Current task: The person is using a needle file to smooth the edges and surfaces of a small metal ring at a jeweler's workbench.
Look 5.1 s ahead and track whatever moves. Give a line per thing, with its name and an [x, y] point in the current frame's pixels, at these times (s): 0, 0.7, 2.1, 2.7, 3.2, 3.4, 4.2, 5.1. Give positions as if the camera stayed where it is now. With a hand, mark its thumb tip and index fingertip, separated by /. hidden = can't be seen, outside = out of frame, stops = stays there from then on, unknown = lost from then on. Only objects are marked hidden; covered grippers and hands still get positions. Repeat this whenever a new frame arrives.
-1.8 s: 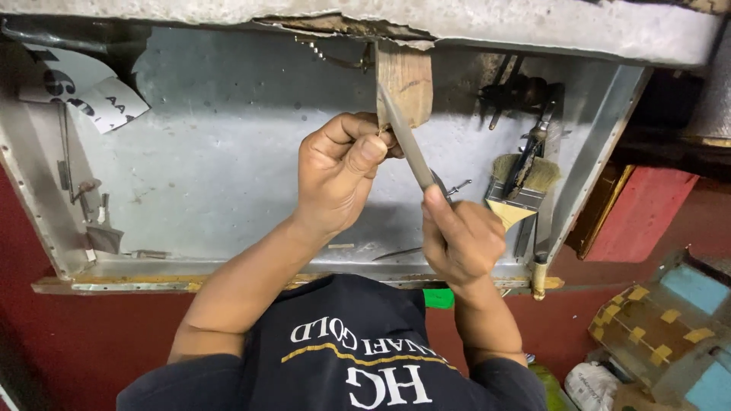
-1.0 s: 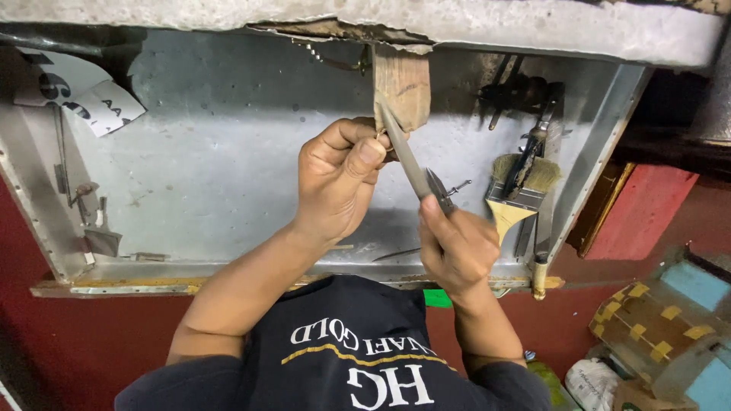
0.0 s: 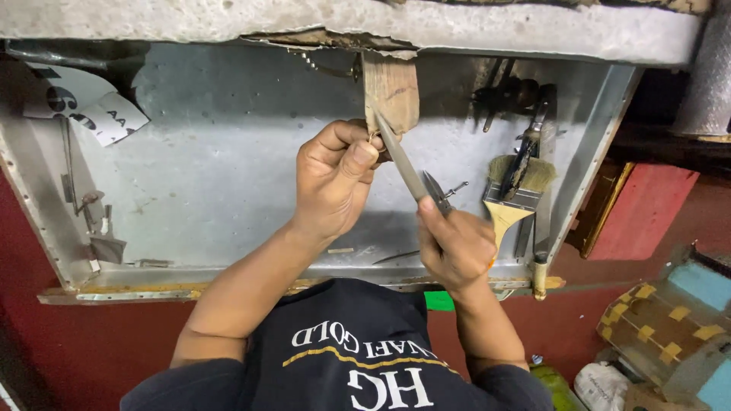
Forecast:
small metal ring: [376, 142] [406, 221] [405, 226] [409, 229] [409, 232] [408, 233] [408, 230] [405, 226]
pointed steel hand file: [404, 167] [440, 130] [438, 193] [476, 182] [472, 185] [472, 184] [475, 181] [478, 179]
left hand: [369, 145]/[374, 144] [411, 233]/[377, 209] [412, 241]/[399, 215] [402, 229]/[401, 212] [402, 233]/[406, 226] [402, 234]/[405, 227] [403, 232]/[404, 225] [399, 225]/[402, 219]
right hand: [430, 209]/[418, 201] [421, 212]/[449, 168] [398, 233]/[408, 207] [414, 229]/[419, 221] stops

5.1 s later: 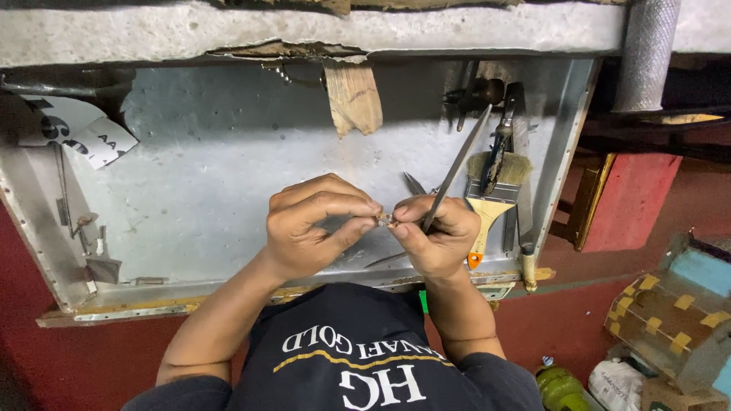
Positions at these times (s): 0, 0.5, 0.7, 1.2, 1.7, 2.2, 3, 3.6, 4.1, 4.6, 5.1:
small metal ring: [385, 219] [380, 219] [380, 219] [380, 220] [378, 209] [348, 151] [351, 143] stops
pointed steel hand file: [452, 171] [431, 174] [433, 172] [434, 188] [419, 184] [386, 173] [383, 175] [377, 168] [378, 168] [377, 166] [382, 160]
left hand: [377, 216]/[377, 210] [376, 213]/[380, 204] [375, 212]/[379, 205] [375, 211]/[379, 203] [384, 222]/[376, 204] [344, 161]/[346, 156] [348, 148]/[348, 149] stops
right hand: [393, 223]/[400, 217] [375, 231]/[388, 220] [372, 229]/[387, 218] [373, 230]/[388, 223] [376, 218]/[385, 212] [405, 216]/[401, 207] [410, 219]/[400, 214] [407, 209]/[389, 204] [410, 207]/[390, 202] [410, 206]/[390, 202] [412, 206]/[396, 203]

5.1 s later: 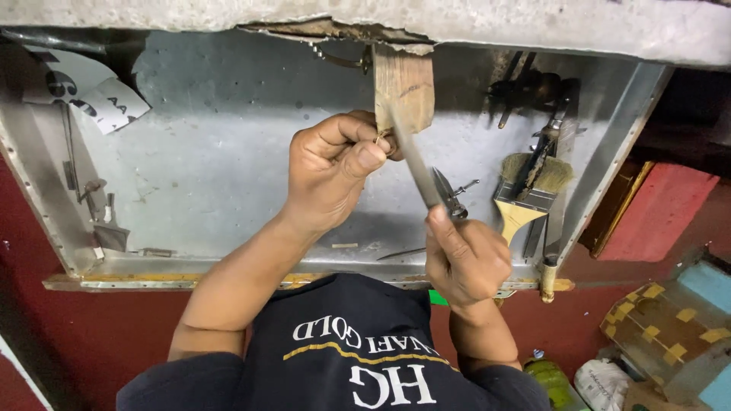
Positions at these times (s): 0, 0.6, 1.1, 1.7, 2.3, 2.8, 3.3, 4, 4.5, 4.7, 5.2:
right hand: [444, 216]/[427, 212] [442, 217]/[429, 207] [436, 208]/[420, 197] [434, 223]/[423, 213] [440, 223]/[425, 216] [437, 219]/[424, 212] [441, 216]/[428, 212] [444, 221]/[428, 215] [443, 215]/[424, 206] stops

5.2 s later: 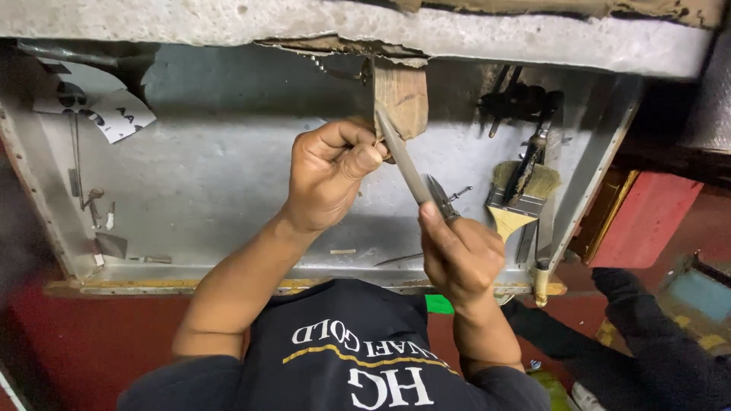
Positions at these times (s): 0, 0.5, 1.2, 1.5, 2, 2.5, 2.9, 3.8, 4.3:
small metal ring: [383, 147] [382, 146] [383, 147] [383, 145] [384, 147] [385, 148] [386, 177] [383, 164] [384, 153]
pointed steel hand file: [407, 167] [400, 158] [409, 173] [416, 174] [411, 180] [411, 180] [424, 158] [421, 182] [409, 180]
left hand: [375, 151]/[378, 155] [377, 149]/[381, 155] [378, 148]/[380, 153] [377, 150]/[383, 154] [379, 148]/[382, 153] [380, 149]/[383, 154] [396, 187]/[387, 180] [393, 187]/[388, 164] [382, 161]/[380, 153]
right hand: [436, 215]/[419, 209] [435, 209]/[414, 199] [429, 219]/[416, 212] [433, 226]/[428, 216] [432, 227]/[423, 221] [431, 227]/[423, 220] [442, 212]/[444, 192] [435, 228]/[442, 206] [430, 229]/[424, 220]

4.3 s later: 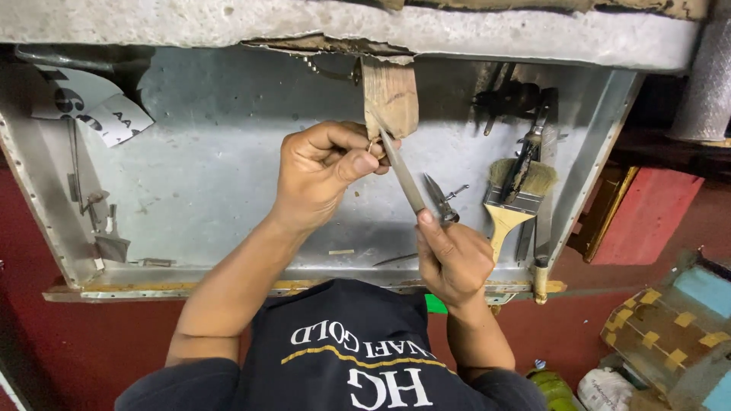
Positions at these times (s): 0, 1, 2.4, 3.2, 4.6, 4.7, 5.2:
pointed steel hand file: [404, 177] [397, 160] [397, 160] [397, 156] [404, 165] [410, 171] [401, 159]
right hand: [426, 225]/[419, 217] [423, 208]/[407, 200] [425, 207]/[408, 197] [433, 203]/[412, 192] [430, 210]/[412, 196] [435, 212]/[417, 201] [436, 201]/[411, 186]

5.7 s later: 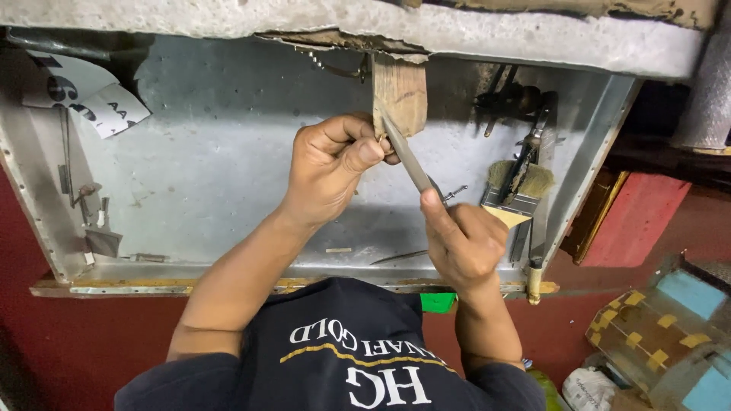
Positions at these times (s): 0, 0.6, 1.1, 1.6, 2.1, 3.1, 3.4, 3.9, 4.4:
right hand: [442, 206]/[422, 195] [428, 220]/[421, 205] [424, 223]/[421, 207] [423, 212]/[420, 197] [427, 207]/[418, 192] [432, 209]/[422, 194] [432, 208]/[420, 195] [434, 200]/[418, 186] [439, 206]/[418, 191]

